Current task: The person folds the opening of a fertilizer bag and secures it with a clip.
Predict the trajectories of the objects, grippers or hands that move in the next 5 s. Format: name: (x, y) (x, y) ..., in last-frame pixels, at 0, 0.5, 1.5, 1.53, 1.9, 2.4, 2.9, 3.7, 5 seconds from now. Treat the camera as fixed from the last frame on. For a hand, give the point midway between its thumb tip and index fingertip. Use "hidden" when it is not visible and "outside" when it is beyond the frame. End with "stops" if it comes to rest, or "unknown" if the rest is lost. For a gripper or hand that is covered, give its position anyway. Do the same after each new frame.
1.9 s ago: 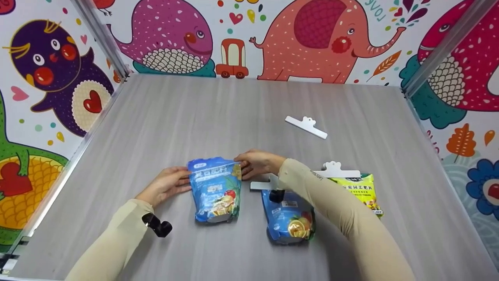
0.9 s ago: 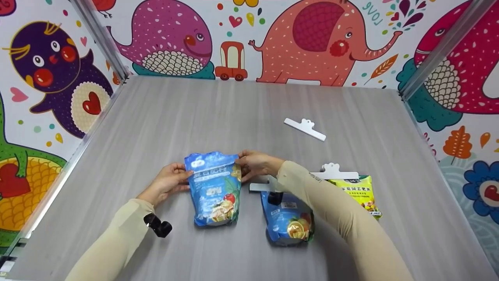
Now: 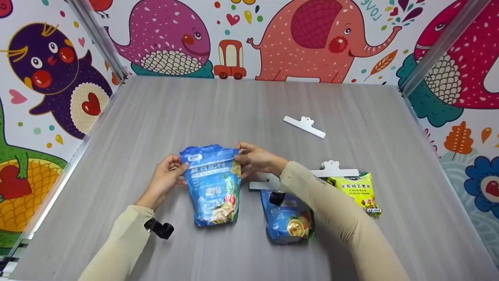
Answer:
blue fertilizer bag: (213, 186) (212, 182) (213, 177) (213, 176) (212, 173) (211, 172) stops
left hand: (186, 168) (185, 165) (183, 159) (183, 159) (182, 157) (181, 156) (180, 155) (179, 158) (192, 159)
right hand: (234, 160) (234, 157) stops

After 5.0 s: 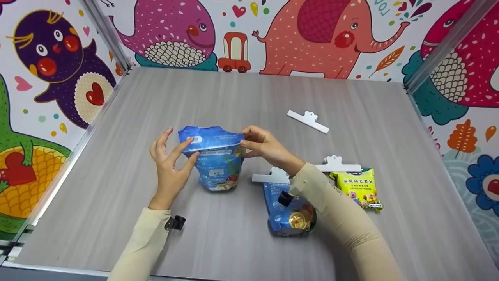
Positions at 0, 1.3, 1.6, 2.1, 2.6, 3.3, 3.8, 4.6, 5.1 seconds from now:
blue fertilizer bag: (216, 160) (220, 164) (220, 165) (220, 168) (220, 169) (219, 170) (219, 172) stops
left hand: (196, 150) (211, 153) (210, 154) (209, 156) (209, 156) (209, 156) (209, 155) (211, 157) (211, 160)
right hand: (238, 145) (239, 147) (239, 149) (243, 149) (241, 146) (225, 153) (223, 157) (225, 157) (225, 162)

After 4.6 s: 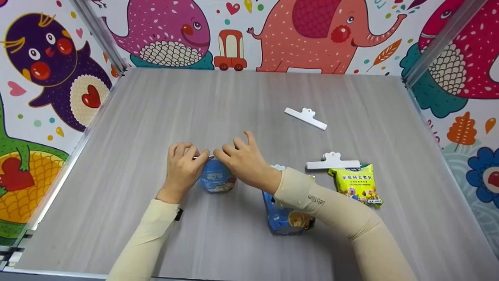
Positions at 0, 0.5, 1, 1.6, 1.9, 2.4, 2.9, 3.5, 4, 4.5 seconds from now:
left hand: (208, 157) (207, 161) (205, 163) (204, 166) (204, 167) (200, 164) (197, 165) (193, 166) stops
right hand: (221, 157) (222, 162) (223, 166) (225, 168) (228, 171) (232, 170) (234, 162) (237, 162) stops

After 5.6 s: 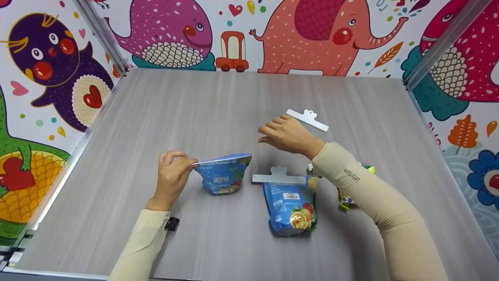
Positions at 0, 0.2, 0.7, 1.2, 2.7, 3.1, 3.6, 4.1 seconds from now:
right hand: (260, 142) (267, 135) (282, 124) (296, 117) (311, 119) (312, 122) (312, 124) (308, 121)

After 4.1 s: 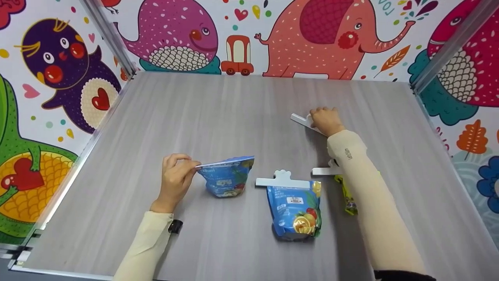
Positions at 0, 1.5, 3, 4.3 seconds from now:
white plastic bag clip: (310, 123) (301, 120) (268, 140) (240, 162)
right hand: (313, 125) (303, 124) (270, 148) (243, 166)

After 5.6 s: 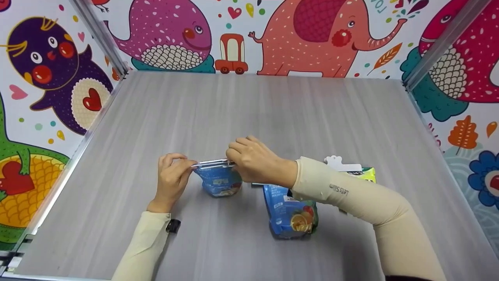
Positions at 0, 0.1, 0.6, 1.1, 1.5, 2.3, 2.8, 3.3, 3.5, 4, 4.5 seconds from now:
blue fertilizer bag: (221, 179) (221, 179) (221, 179) (221, 179) (221, 179) (222, 179) (221, 178) (219, 182) (218, 183) (217, 187) (214, 197)
right hand: (234, 165) (234, 166) (233, 168) (235, 165) (244, 165) (244, 167) (243, 165) (243, 164) (243, 163) (241, 164) (240, 170)

